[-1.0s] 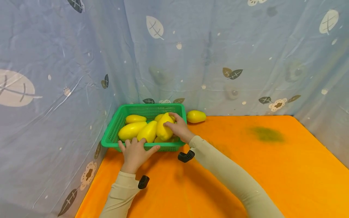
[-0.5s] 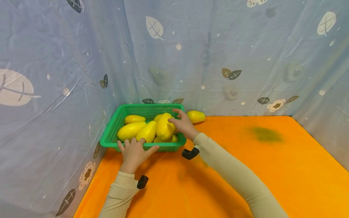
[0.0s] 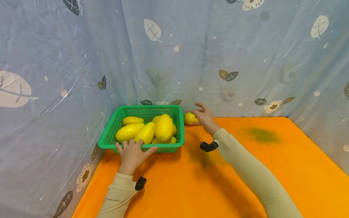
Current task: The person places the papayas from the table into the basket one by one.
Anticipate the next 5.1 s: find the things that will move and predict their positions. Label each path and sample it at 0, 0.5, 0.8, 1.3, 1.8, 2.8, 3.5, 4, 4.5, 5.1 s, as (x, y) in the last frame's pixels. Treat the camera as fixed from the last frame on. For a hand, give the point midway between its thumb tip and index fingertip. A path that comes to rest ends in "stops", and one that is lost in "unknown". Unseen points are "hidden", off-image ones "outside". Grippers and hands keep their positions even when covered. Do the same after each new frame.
yellow papaya: (192, 119) (192, 119) (192, 119) (192, 117) (190, 118) (205, 101) (158, 115) (149, 126) (153, 130) (153, 130)
right hand: (194, 107) (204, 116) (204, 117) (198, 112) (193, 112) (208, 93) (157, 107) (145, 123) (152, 113) (224, 104)

